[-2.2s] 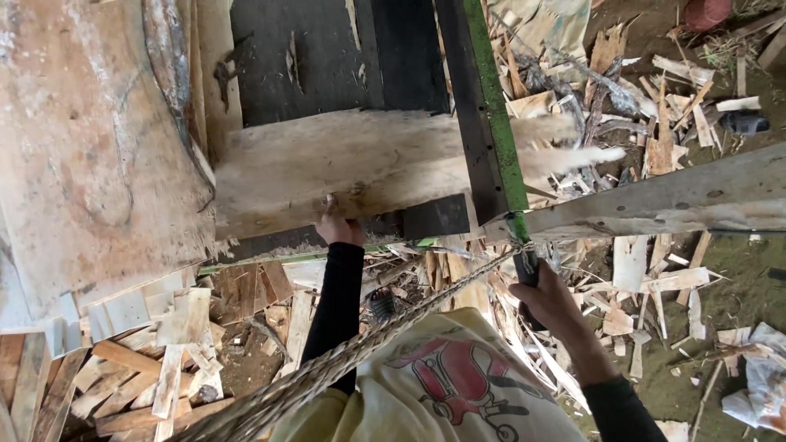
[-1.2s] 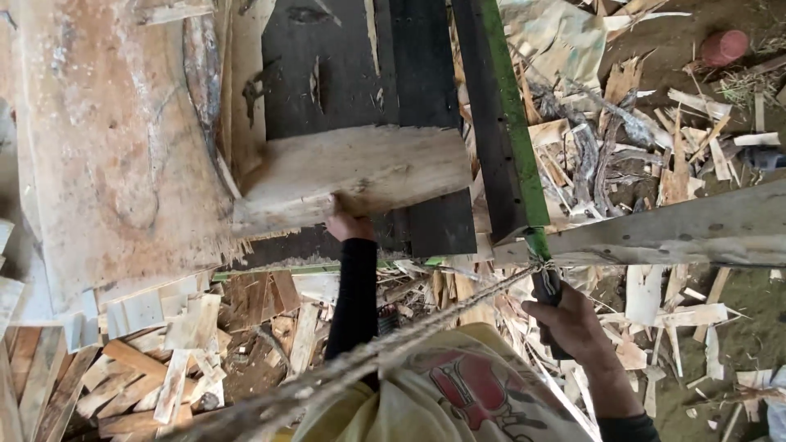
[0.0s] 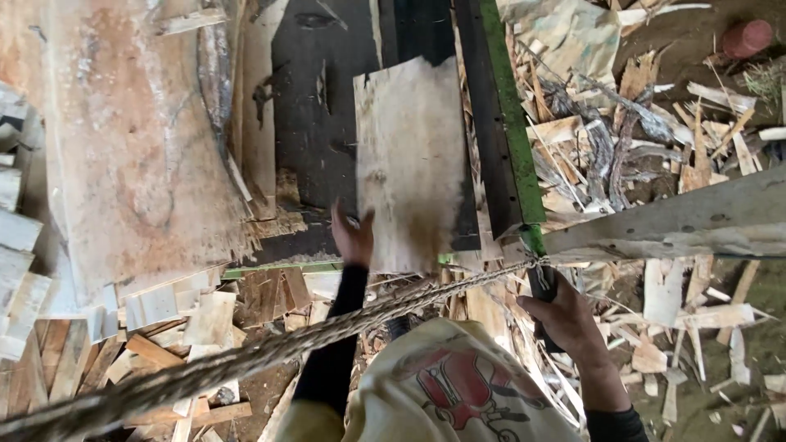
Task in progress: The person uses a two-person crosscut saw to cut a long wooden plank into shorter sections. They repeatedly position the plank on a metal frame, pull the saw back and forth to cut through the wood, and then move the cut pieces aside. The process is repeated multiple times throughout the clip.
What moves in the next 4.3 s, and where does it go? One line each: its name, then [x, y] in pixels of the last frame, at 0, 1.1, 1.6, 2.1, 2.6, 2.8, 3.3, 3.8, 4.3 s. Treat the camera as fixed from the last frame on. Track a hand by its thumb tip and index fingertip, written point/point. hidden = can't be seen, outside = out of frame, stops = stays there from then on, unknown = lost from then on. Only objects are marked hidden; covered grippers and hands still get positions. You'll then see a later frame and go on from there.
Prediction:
small pale veneer piece: [410, 162] [422, 133] [414, 138] [392, 147] [406, 102] [410, 121] [426, 145] [429, 134] [426, 127]
green cutter blade lever with black handle: [501, 123] [487, 119] [470, 129] [483, 111] [498, 107] [498, 111] [490, 121] [486, 123] [479, 121]
left hand: [373, 209]/[335, 196] [401, 206]/[401, 200] [396, 218]/[385, 217] [431, 209]/[403, 187] [406, 190]/[399, 165] [372, 183]/[379, 173] [393, 184]/[388, 172] [391, 167]/[392, 159] [392, 170]/[390, 157]
right hand: [517, 296]/[530, 291] [510, 295]/[525, 280] [483, 302]/[499, 287] [508, 296]/[520, 290] [515, 296]/[530, 289] [515, 295]/[529, 289] [511, 296]/[528, 280] [509, 297]/[528, 279] [494, 293]/[506, 282]

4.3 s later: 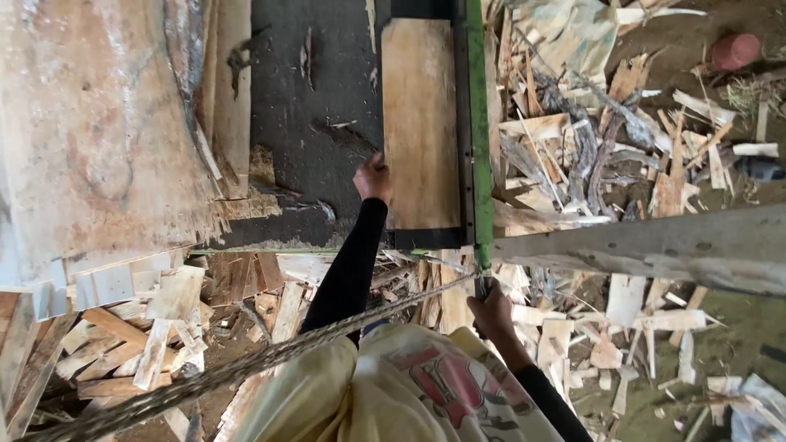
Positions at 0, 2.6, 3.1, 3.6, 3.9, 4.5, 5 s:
green cutter blade lever with black handle: [474, 123] [506, 38] [501, 46] outside stops
long orange-brown veneer sheet: [104, 129] [104, 129] [104, 129] [104, 129] [104, 129] [107, 120] [59, 80]
left hand: [381, 164]/[380, 150] [179, 257]/[189, 247] [185, 253]/[187, 244] [186, 251]/[181, 241] [176, 251]/[187, 236] [172, 239]/[182, 222] [59, 265]/[96, 232]
right hand: [474, 299]/[487, 288] [563, 267]/[570, 250] [564, 260]/[570, 254] unknown

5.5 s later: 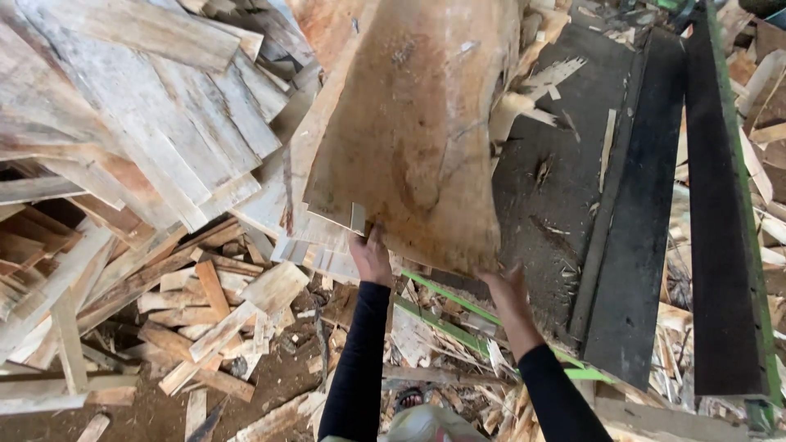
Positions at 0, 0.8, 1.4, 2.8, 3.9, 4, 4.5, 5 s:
long orange-brown veneer sheet: [418, 123] [542, 121] [647, 101] [595, 171] [591, 182] [594, 185] [578, 169] [573, 155]
left hand: [376, 228]/[372, 220] [515, 260]/[487, 207] [445, 243]/[422, 210] [437, 240]/[420, 208] [430, 234]/[414, 204] [427, 234]/[413, 204] [426, 233]/[411, 203] [455, 266]/[439, 225]
right hand: [478, 265]/[506, 259] [492, 247]/[500, 252] [740, 224]/[756, 220] [613, 309]/[614, 312] [584, 330]/[580, 326] [583, 338]/[578, 337] [580, 322]/[572, 311] [570, 283]/[566, 277]

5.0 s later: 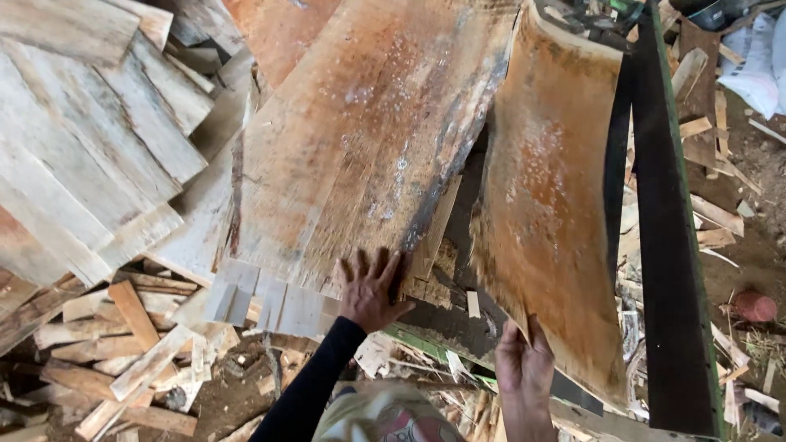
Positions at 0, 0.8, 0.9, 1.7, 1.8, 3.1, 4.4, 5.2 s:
long orange-brown veneer sheet: [550, 196] [580, 196] [589, 202] [556, 158] [522, 104] [393, 119] [596, 214] [569, 252]
wide veneer sheet with dark bark edge: [368, 135] [368, 135] [368, 135] [368, 135] [368, 135] [368, 135] [371, 123] [286, 67]
left hand: [413, 296]/[394, 249] [392, 294]/[389, 253] [387, 291]/[386, 251] [394, 245]/[390, 215] [393, 246]/[389, 216] [396, 242]/[391, 212] [271, 255]/[278, 247] [242, 222]/[239, 227]
right hand: [536, 314]/[531, 307] [523, 324]/[523, 329] [533, 328]/[532, 331] [540, 268]/[533, 269] [525, 258]/[515, 251] [320, 242]/[317, 223] [566, 354]/[556, 352] [528, 423]/[525, 406]

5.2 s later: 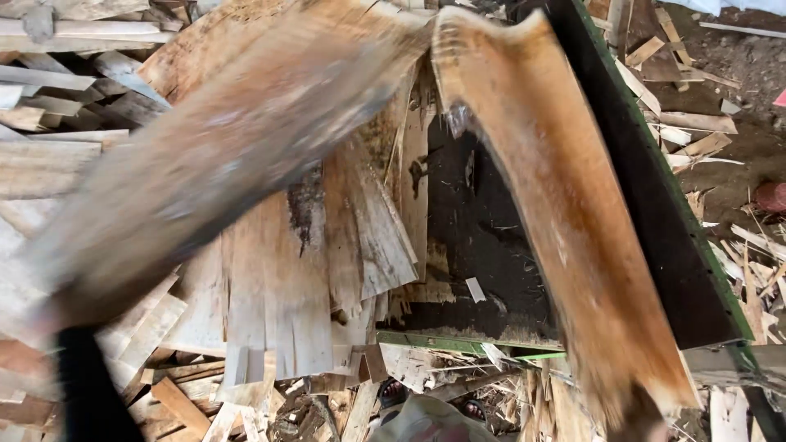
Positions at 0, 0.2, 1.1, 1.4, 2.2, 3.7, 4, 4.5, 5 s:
long orange-brown veneer sheet: [565, 203] [549, 214] [508, 205] [508, 205] [515, 148] [514, 173] [494, 187] [509, 201] [513, 202]
wide veneer sheet with dark bark edge: [233, 147] [205, 187] [194, 219] stops
left hand: [254, 300]/[254, 305] [222, 356]/[215, 357] [383, 241]/[363, 219] [386, 225]/[359, 199] [391, 132]/[385, 115] [464, 269]/[456, 253] [449, 370]/[426, 351] [458, 349]/[448, 336] [422, 348]/[420, 321]
right hand: [593, 381]/[584, 366] [605, 412]/[595, 401] [474, 301]/[482, 287] [436, 222]/[449, 206] [417, 105]/[423, 98] unknown

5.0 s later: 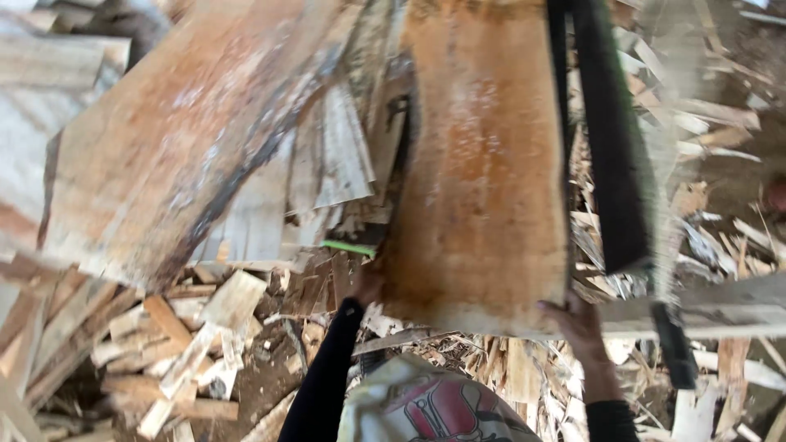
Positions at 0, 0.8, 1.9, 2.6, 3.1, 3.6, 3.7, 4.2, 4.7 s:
green cutter blade lever with black handle: [610, 129] [610, 129] [610, 129] [604, 133] [581, 147] [572, 157] [570, 159] [570, 158] [597, 153]
long orange-brown veneer sheet: [481, 153] [469, 186] [480, 171] [480, 135] [474, 146] [466, 148] [465, 148] [463, 140] [473, 134]
left hand: [387, 278]/[389, 256] [381, 283]/[381, 274] [440, 384]/[435, 370] [436, 299]/[436, 295] [443, 263]/[445, 257] [443, 241]/[447, 239] [440, 239]/[446, 239] [427, 242]/[433, 241] [416, 280]/[424, 279]
right hand: [540, 304]/[547, 293] [522, 317]/[533, 304] [544, 327]/[541, 319] [625, 315]/[633, 309] [600, 310]/[610, 302] [592, 308]/[608, 291] [585, 316]/[599, 300] [574, 320]/[588, 313] [574, 316]/[559, 307]

